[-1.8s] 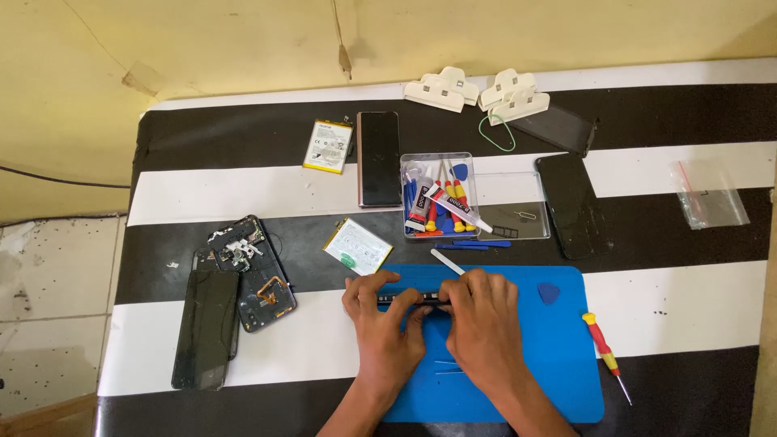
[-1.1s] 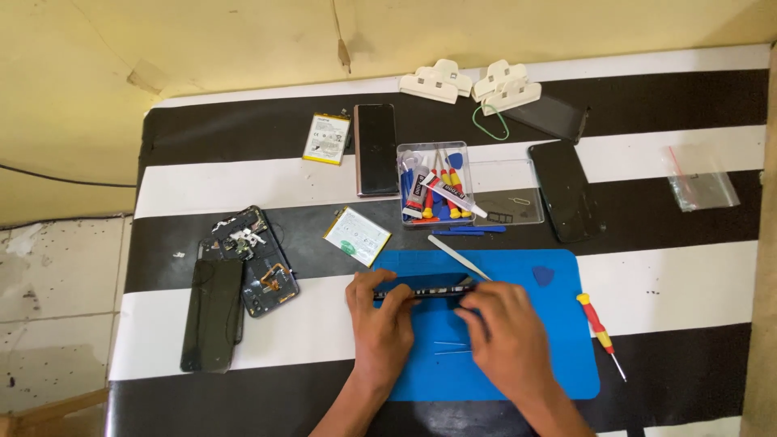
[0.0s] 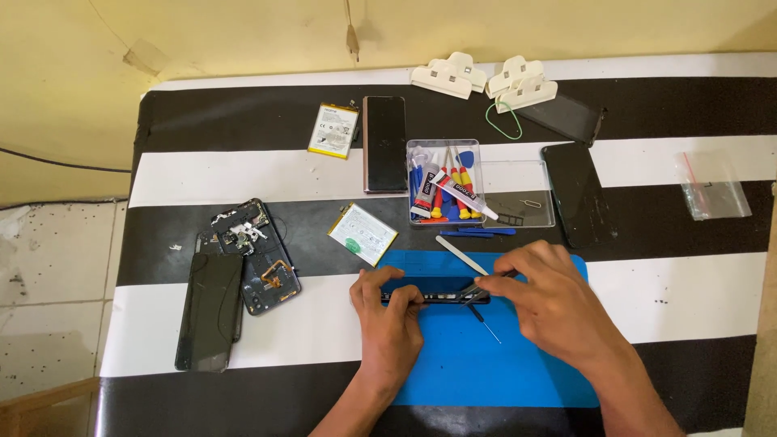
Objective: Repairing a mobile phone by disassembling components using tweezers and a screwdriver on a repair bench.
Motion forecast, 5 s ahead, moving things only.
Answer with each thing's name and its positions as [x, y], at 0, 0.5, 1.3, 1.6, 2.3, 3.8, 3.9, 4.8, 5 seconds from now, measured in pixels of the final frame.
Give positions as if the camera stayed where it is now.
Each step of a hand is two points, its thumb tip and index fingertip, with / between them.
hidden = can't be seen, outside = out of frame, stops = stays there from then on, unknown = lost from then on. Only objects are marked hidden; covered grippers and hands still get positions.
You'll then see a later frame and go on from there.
wide-gap metal tweezers: [478, 289] [470, 291] [471, 284] [473, 285] [474, 290] [507, 310] [504, 309] [476, 297] [481, 296]
left hand: [411, 294]/[415, 298] [413, 295]/[417, 295] [428, 288]/[437, 277] [435, 289]/[439, 275] [438, 287]/[441, 279] [432, 282]/[441, 283] [431, 285]/[442, 282] [440, 296]/[439, 287] [439, 295]/[439, 286]
right hand: [506, 290]/[478, 283] [488, 284]/[469, 277] [492, 279]/[475, 273] [494, 282]/[478, 273] [496, 293]/[483, 281] [521, 316]/[515, 301] [520, 317]/[513, 302] [500, 300]/[483, 282] [508, 295]/[490, 280]

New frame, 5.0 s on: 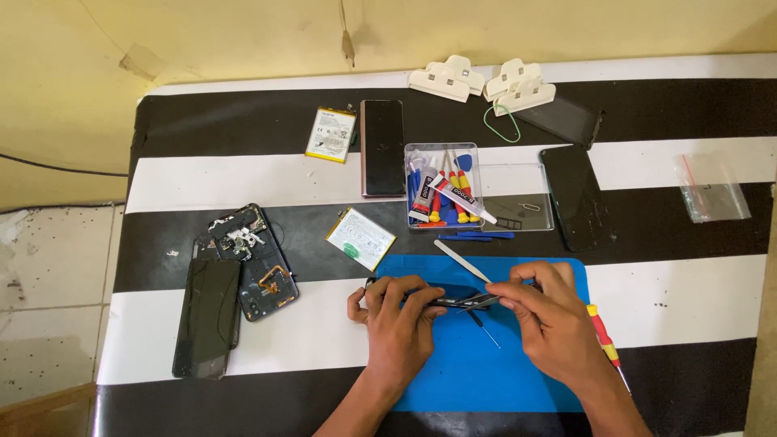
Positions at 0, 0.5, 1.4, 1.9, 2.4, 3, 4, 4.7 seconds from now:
right hand: [507, 300]/[489, 285] [509, 299]/[489, 283] [498, 293]/[474, 284] [514, 295]/[487, 278] [500, 286]/[471, 278] [496, 288]/[473, 278] [492, 288]/[473, 278] [496, 298]/[479, 286]

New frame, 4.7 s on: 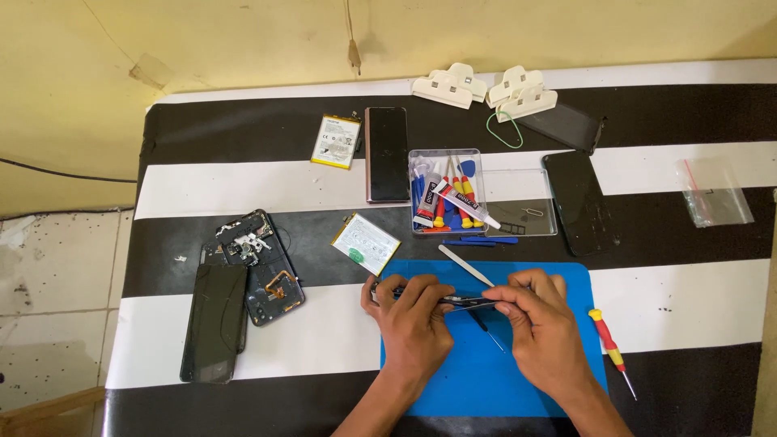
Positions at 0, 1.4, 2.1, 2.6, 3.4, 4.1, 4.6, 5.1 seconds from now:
black smartphone with loose cover: [433, 299] [436, 297] [432, 300] [435, 293] [429, 303] [425, 307] [425, 306] [422, 317]
wide-gap metal tweezers: [478, 305] [485, 367] [481, 383] [481, 383] [485, 370] [469, 318] [464, 316] [451, 333]
left hand: [438, 293]/[449, 292] [442, 299]/[440, 302] [419, 300]/[427, 298] [424, 296]/[431, 290] [429, 307]/[427, 302] [423, 309]/[426, 308] [431, 309]/[428, 304] [421, 314]/[430, 314]
right hand: [500, 303]/[484, 290] [496, 365]/[493, 349] [467, 319]/[471, 291] [468, 312]/[481, 302] [494, 372]/[494, 368] [494, 314]/[473, 308] [483, 311]/[468, 305] [481, 339]/[468, 325]

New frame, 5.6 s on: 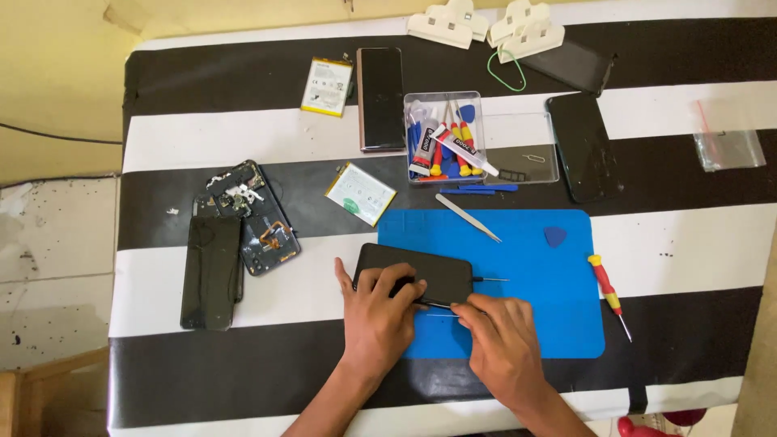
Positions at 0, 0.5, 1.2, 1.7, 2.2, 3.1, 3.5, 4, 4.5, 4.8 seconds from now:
black smartphone with loose cover: [414, 274] [422, 274] [421, 273] [420, 270] [421, 269] [421, 269] [422, 262] [424, 254] stops
wide-gap metal tweezers: [442, 311] [452, 314] [452, 310] [455, 308] [455, 306] [454, 306] [456, 297] [456, 288] stops
left hand: [409, 291]/[417, 292] [420, 302]/[430, 291] [412, 306]/[437, 267] [418, 302]/[434, 269] [420, 299]/[434, 267] [421, 298]/[434, 266] [424, 291]/[435, 258] [424, 281]/[437, 253] stops
right hand: [461, 317]/[456, 307] [459, 318]/[456, 306] [470, 311]/[458, 302] [474, 305]/[461, 296] [473, 304]/[461, 295] [468, 304]/[462, 295] [471, 295]/[466, 287] [472, 284]/[466, 282] [471, 285]/[466, 283] [481, 284]/[473, 282]

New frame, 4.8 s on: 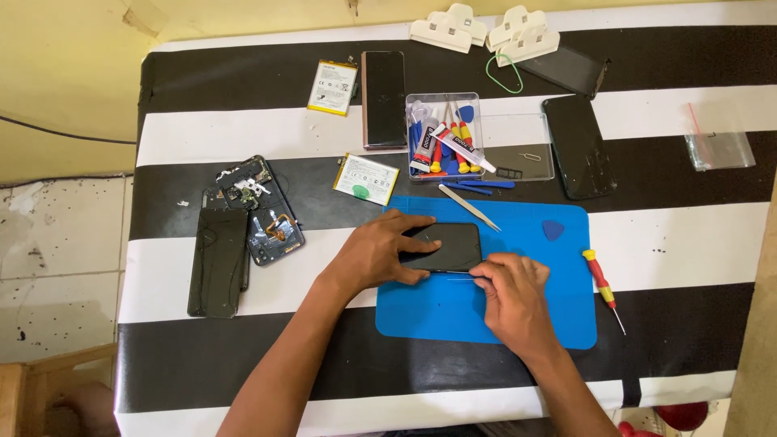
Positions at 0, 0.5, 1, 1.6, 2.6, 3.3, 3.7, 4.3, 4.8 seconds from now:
black smartphone with loose cover: [425, 246] [425, 246] [425, 246] [425, 247] [427, 242] [431, 233] [435, 230] stops
wide-gap metal tweezers: [460, 276] [459, 307] stops
left hand: [424, 274]/[437, 247] [425, 274]/[437, 246] [425, 276]/[434, 247] [424, 279]/[435, 248] [429, 265]/[443, 241] [432, 248]/[439, 234] [435, 238]/[438, 227] [428, 235]/[436, 225] [430, 233]/[436, 224]
right hand: [479, 276]/[471, 274] [470, 313]/[466, 305] [471, 274]/[465, 256] [458, 277]/[443, 264] [450, 264]/[446, 251] [448, 246]/[446, 236] [459, 225]/[445, 229] [448, 227]/[447, 226] [449, 226]/[446, 226]

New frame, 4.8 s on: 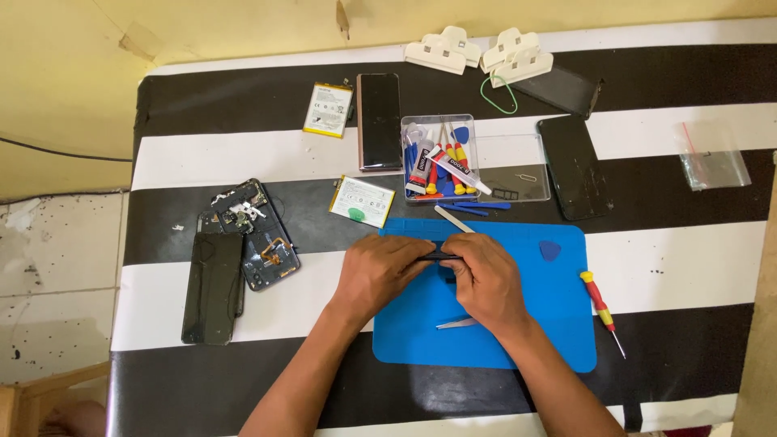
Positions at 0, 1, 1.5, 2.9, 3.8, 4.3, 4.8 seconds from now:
black smartphone with loose cover: [433, 254] [430, 304] [407, 275] [409, 288] [402, 277] [400, 278] [409, 278]
wide-gap metal tweezers: [459, 323] [459, 323] [459, 323] [459, 323] [439, 284] [440, 284] [436, 290]
left hand: [425, 257]/[432, 249] [435, 283]/[438, 237] [417, 291]/[387, 252] [405, 263]/[401, 251] [399, 283]/[380, 259] [399, 285]/[381, 267] [401, 287]/[379, 270]
right hand: [444, 251]/[441, 251] [454, 287]/[453, 236] [431, 304]/[429, 277] [436, 303]/[433, 287] [454, 308]/[454, 284] [452, 308]/[456, 287] [444, 311]/[448, 304]

